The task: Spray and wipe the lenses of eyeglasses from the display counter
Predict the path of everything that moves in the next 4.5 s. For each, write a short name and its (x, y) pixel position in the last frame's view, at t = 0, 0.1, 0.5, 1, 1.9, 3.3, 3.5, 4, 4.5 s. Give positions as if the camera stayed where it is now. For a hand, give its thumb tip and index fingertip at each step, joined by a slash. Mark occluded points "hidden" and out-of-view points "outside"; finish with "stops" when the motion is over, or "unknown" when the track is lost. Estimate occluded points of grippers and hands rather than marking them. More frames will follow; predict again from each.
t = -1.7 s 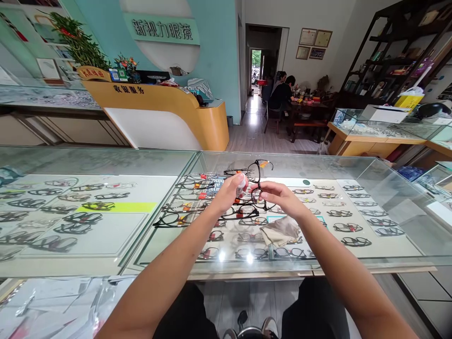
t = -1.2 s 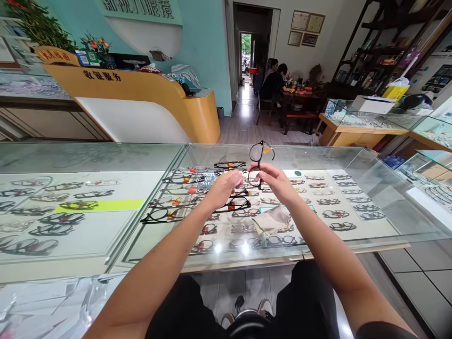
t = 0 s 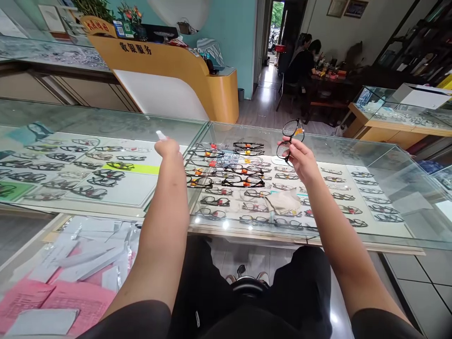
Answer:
black round-framed eyeglasses: (290, 139) (291, 140) (292, 136) (293, 137) (293, 137) (268, 154) (267, 155) (264, 158) (264, 160)
beige cleaning cloth: (284, 202) (284, 202) (284, 202) (289, 201) (289, 192) (253, 152) (253, 152) (251, 146) (255, 150)
right hand: (288, 146)/(281, 139) (289, 145)/(282, 139) (290, 142)/(282, 135) (291, 140)/(281, 136) (290, 142)/(282, 136) (268, 164)/(263, 161) (268, 166)/(260, 164) (266, 169)/(256, 168) (265, 170)/(256, 168)

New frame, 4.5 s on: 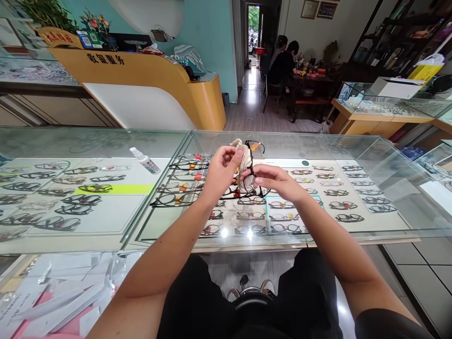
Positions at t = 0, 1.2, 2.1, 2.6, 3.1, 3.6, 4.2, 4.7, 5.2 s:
black round-framed eyeglasses: (251, 169) (254, 170) (252, 174) (253, 168) (252, 170) (249, 174) (251, 169) (268, 154) (266, 154)
beige cleaning cloth: (242, 159) (244, 166) (243, 168) (247, 166) (244, 169) (243, 171) (243, 167) (250, 171) (253, 173)
left hand: (248, 149)/(239, 157) (246, 154)/(244, 161) (252, 156)/(249, 161) (256, 162)/(249, 159) (243, 150)/(243, 163) (242, 149)/(243, 161) (243, 149)/(248, 158) (246, 151)/(252, 158) (250, 152)/(257, 159)
right hand: (253, 181)/(244, 179) (256, 173)/(248, 178) (249, 178)/(247, 187) (255, 170)/(250, 178) (252, 170)/(249, 180) (247, 175)/(246, 187) (250, 171)/(247, 182) (270, 155)/(261, 162) (263, 157)/(255, 161)

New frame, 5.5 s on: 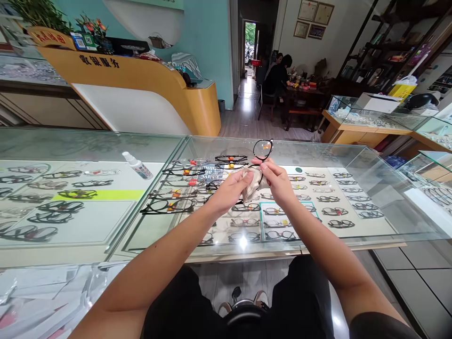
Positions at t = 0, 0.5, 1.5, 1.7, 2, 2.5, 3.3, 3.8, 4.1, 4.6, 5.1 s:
black round-framed eyeglasses: (260, 160) (257, 164) (251, 160) (249, 159) (257, 163) (277, 160) (264, 165) (261, 166) stops
beige cleaning cloth: (251, 181) (247, 183) (240, 177) (239, 176) (244, 182) (240, 171) (252, 177) (259, 184) (255, 185) (250, 186) (248, 188)
left hand: (257, 173)/(256, 181) (251, 167)/(252, 170) (247, 160)/(244, 167) (240, 155)/(241, 170) (254, 173)/(254, 177) (238, 155)/(245, 165) (249, 162)/(254, 170) (267, 184)/(259, 182) unknown
right hand: (260, 164)/(250, 165) (252, 172)/(252, 189) (250, 174)/(241, 176) (252, 174)/(245, 171) (261, 167)/(251, 167) (281, 155)/(276, 153) (264, 162)/(265, 167) (262, 163)/(263, 169) (259, 167)/(259, 173) stops

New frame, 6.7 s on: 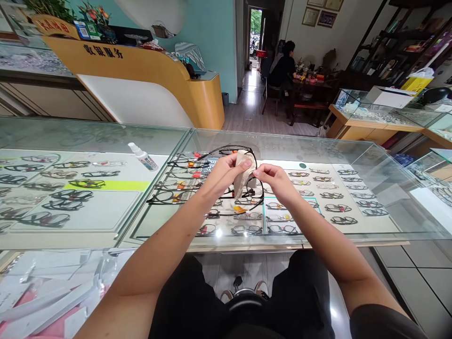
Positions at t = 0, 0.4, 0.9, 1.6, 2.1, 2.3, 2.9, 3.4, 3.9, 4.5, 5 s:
black round-framed eyeglasses: (253, 174) (253, 174) (256, 176) (260, 174) (262, 174) (274, 158) (291, 143) (279, 152) (264, 170) (254, 143) (255, 146)
beige cleaning cloth: (243, 171) (244, 172) (245, 174) (247, 175) (249, 178) (249, 173) (287, 193) stops
left hand: (255, 161)/(249, 166) (260, 172)/(249, 169) (252, 157)/(244, 170) (258, 168)/(249, 169) (252, 155)/(248, 171) (247, 152)/(246, 167) (272, 184)/(271, 178) (262, 172)/(265, 167) (237, 150)/(236, 153) (229, 142)/(231, 145) (232, 148)/(228, 140)
right hand: (250, 172)/(257, 179) (252, 172)/(259, 181) (253, 171)/(260, 180) (257, 166)/(261, 176) (258, 165)/(262, 175) (276, 152)/(275, 162) (297, 139)/(290, 145) (282, 147)/(279, 157) (304, 148)/(295, 146) (280, 154)/(275, 152) (281, 156)/(281, 147)

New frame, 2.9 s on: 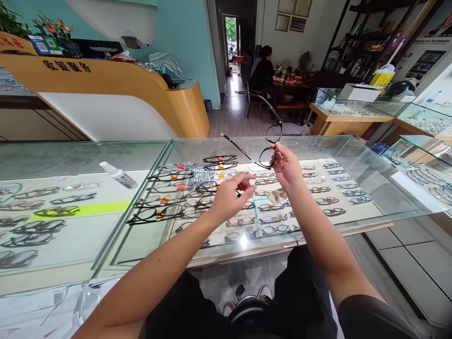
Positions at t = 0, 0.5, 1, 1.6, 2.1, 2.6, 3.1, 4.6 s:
black round-framed eyeglasses: (270, 145) (261, 155) (246, 174) (234, 150) (236, 152) (235, 113) (229, 57) (223, 66)
left hand: (257, 188)/(256, 182) (246, 177)/(249, 172) (215, 159)/(217, 161) (207, 151)/(212, 154) (213, 157)/(208, 149) (199, 125)/(192, 111) (218, 91)/(155, 28) (209, 92)/(172, 57)
right hand: (275, 141)/(271, 147) (262, 150)/(262, 160) (283, 149)/(274, 148) (260, 158)/(256, 156) (262, 159)/(261, 150) (280, 122)/(276, 109) (291, 76)/(294, 54) (257, 96)/(269, 61)

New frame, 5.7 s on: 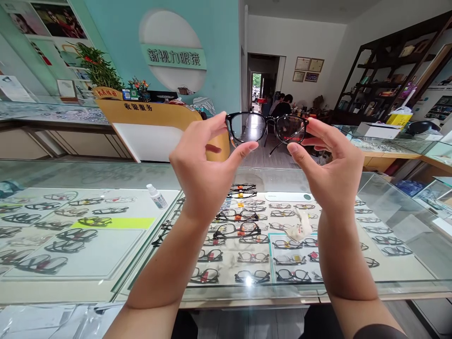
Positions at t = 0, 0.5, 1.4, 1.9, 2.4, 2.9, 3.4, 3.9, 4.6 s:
left hand: (256, 148)/(230, 117) (257, 142)/(235, 120) (257, 144)/(233, 119) (262, 150)/(229, 115) (260, 144)/(227, 105) (258, 144)/(232, 110) (261, 145)/(227, 109) (261, 144)/(224, 107) (259, 157)/(220, 112)
right hand: (289, 148)/(304, 120) (291, 148)/(309, 114) (293, 147)/(309, 116) (290, 148)/(312, 115) (288, 148)/(309, 122) (282, 149)/(303, 119) (283, 149)/(305, 117) (284, 149)/(305, 118) (278, 150)/(294, 119)

